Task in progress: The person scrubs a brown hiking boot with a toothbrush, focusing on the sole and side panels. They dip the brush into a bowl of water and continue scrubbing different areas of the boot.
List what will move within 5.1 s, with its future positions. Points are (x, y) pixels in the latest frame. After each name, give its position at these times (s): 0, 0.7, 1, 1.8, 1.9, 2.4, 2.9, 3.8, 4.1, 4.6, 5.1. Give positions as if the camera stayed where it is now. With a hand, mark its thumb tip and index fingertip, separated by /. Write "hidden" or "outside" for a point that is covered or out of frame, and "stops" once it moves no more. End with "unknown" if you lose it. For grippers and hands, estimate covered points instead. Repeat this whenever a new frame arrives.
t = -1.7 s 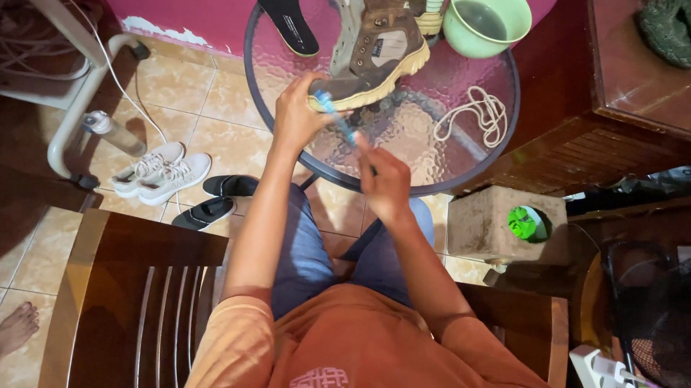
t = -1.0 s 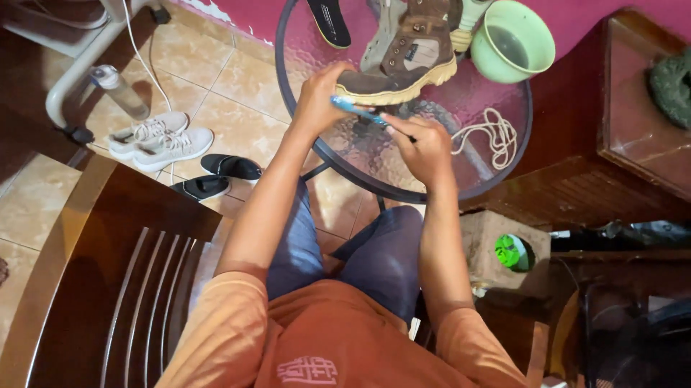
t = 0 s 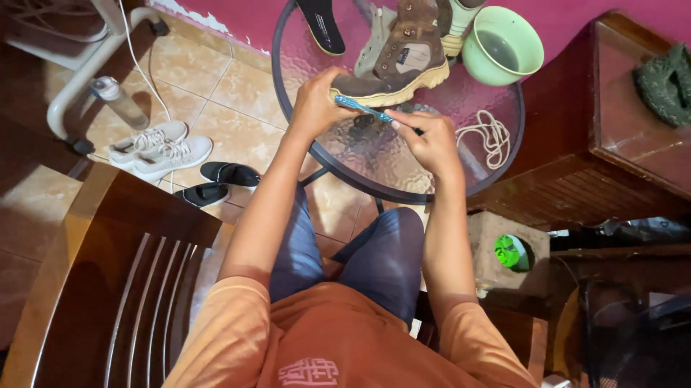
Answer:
blue toothbrush: (369, 112) (377, 130) (359, 134) (432, 109) (408, 105) (398, 107) (365, 115) (418, 107) (429, 103) (416, 101) (416, 101)
left hand: (364, 110)/(350, 80) (368, 111)/(348, 77) (368, 111)/(349, 77) (368, 110)/(348, 78) (369, 108)/(349, 77) (369, 105)/(347, 78) (368, 105)/(334, 65) (369, 104)/(348, 76) stops
right hand: (396, 124)/(388, 111) (399, 145)/(395, 134) (389, 148)/(386, 135) (442, 138)/(447, 123) (414, 135)/(418, 120) (405, 140)/(406, 123) (383, 148)/(378, 132) (423, 139)/(427, 124) (433, 134)/(434, 120) (423, 132)/(421, 118) (422, 130)/(420, 120)

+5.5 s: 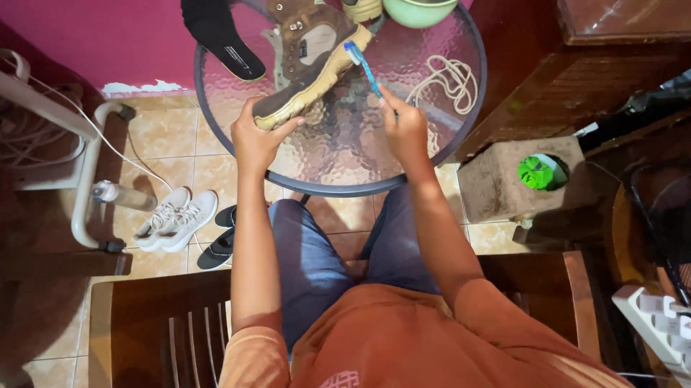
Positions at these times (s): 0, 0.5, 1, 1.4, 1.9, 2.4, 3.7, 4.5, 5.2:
blue toothbrush: (368, 73) (357, 84) (357, 70) (348, 75) (358, 71) (365, 49) (365, 54) (337, 97) (327, 105)
right hand: (384, 103)/(377, 89) (374, 114)/(368, 100) (373, 95)/(369, 89) (362, 111)/(357, 97) (365, 102)/(364, 85) (371, 81)/(371, 65) (370, 84)/(370, 71) (351, 132)/(347, 111) (341, 142)/(337, 122)

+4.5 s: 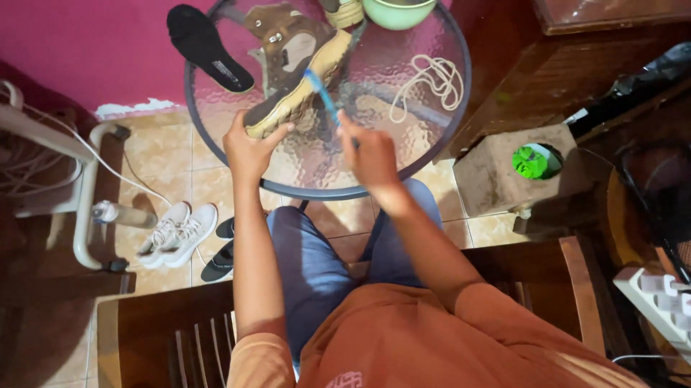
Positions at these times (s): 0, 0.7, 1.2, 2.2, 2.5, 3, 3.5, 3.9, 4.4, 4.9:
blue toothbrush: (327, 101) (318, 110) (332, 81) (323, 98) (315, 113) (321, 95) (310, 116) (294, 153) (292, 155) (303, 135)
right hand: (344, 135)/(338, 115) (334, 145)/(329, 127) (344, 113)/(341, 94) (343, 132)/(337, 112) (336, 148)/(328, 128) (340, 130)/(334, 111) (335, 150)/(325, 134) (318, 177)/(307, 163) (319, 176)/(312, 160) (333, 164)/(327, 144)

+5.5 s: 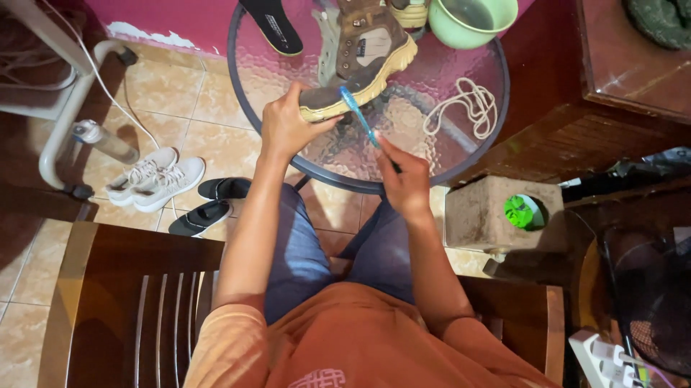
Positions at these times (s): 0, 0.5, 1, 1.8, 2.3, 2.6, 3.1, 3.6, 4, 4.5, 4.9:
brown hiking boot: (362, 56) (369, 98) (391, 97) (404, 69) (412, 72) (413, 70) (408, 70) (404, 72) (408, 66) (402, 69) (399, 72)
blue toothbrush: (363, 121) (499, 23) (505, 12) (514, 28) (514, 37) (513, 35) (548, 28) (469, 96) (462, 90) (469, 91) (477, 93)
black insole: (272, 23) (272, 23) (272, 23) (272, 23) (272, 23) (272, 23) (272, 23) (272, 23) outside outside outside
left hand: (336, 119)/(308, 94) (356, 167)/(340, 146) (394, 173)/(377, 146) (431, 160)/(401, 120) (430, 161)/(410, 115) (434, 159)/(410, 115) (428, 158)/(407, 115) (345, 89)/(319, 52) (311, 45)/(303, 31) (355, 31)/(349, 9) (355, 37)/(352, 11)
right hand: (379, 157)/(378, 139) (504, 50)/(512, 41) (520, 14)/(525, 22) (524, 29)/(528, 26) (526, 44)/(522, 52) (529, 50)/(517, 56) (567, 41)/(559, 42) (413, 128)/(443, 136) (410, 133)/(444, 138) (417, 134)/(441, 126) (426, 131)/(445, 129)

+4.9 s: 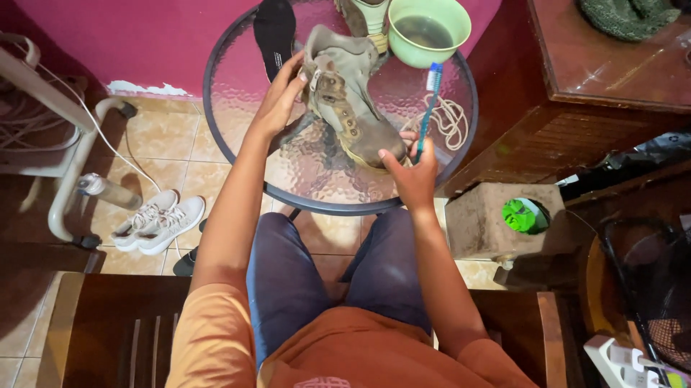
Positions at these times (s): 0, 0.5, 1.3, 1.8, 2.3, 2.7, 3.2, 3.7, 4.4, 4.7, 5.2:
brown hiking boot: (351, 99) (341, 135) (313, 100) (312, 99) (314, 100) (314, 100) (309, 96) stops
blue toothbrush: (426, 110) (446, 114) (417, 128) (395, 130) (405, 121) (416, 117) (389, 128) (377, 128) (368, 129) (353, 132) (354, 133)
left hand: (305, 74)/(303, 51) (319, 168)/(288, 113) (282, 109)/(254, 98) (286, 102)/(259, 89) (289, 105)/(262, 90) (288, 104)/(260, 90) (281, 102)/(257, 90) (288, 116)/(258, 95) (293, 129)/(239, 89) stops
right hand: (385, 151)/(404, 146) (396, 149)/(416, 145) (424, 164)/(426, 144) (408, 165)/(402, 158) (417, 152)/(415, 137) (425, 148)/(424, 131) (400, 163)/(396, 149) (389, 164)/(384, 149) (385, 162)/(381, 145) (376, 169)/(369, 150) (383, 167)/(374, 150)

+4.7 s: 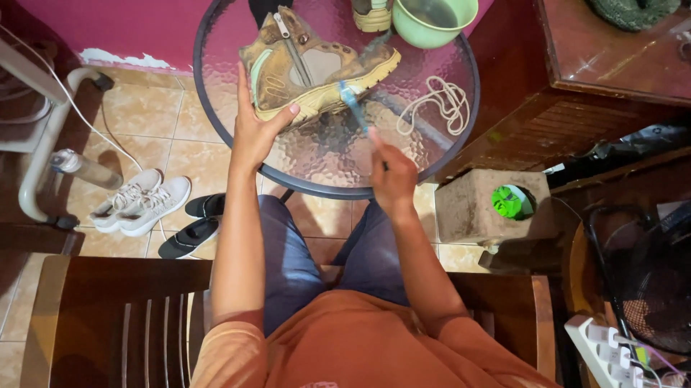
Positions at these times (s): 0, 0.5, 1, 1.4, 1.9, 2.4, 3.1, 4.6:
brown hiking boot: (313, 70) (313, 69) (314, 70) (315, 71) (318, 80) (322, 82) (330, 93) (318, 75)
blue toothbrush: (357, 113) (359, 114) (383, 103) (413, 89) (417, 88) (413, 96) (419, 98) (377, 105)
left hand: (295, 105)/(238, 61) (293, 102)/(238, 60) (294, 104)/(237, 60) (290, 107)/(237, 62) (288, 115)/(234, 61) (299, 122)/(237, 61) (309, 126)/(251, 62) (298, 110)/(240, 62)
right hand: (379, 152)/(374, 132) (387, 151)/(379, 132) (396, 140)/(393, 123) (419, 128)/(418, 109) (423, 127)/(423, 107) (422, 129)/(421, 112) (429, 129)/(428, 111) (387, 150)/(379, 152)

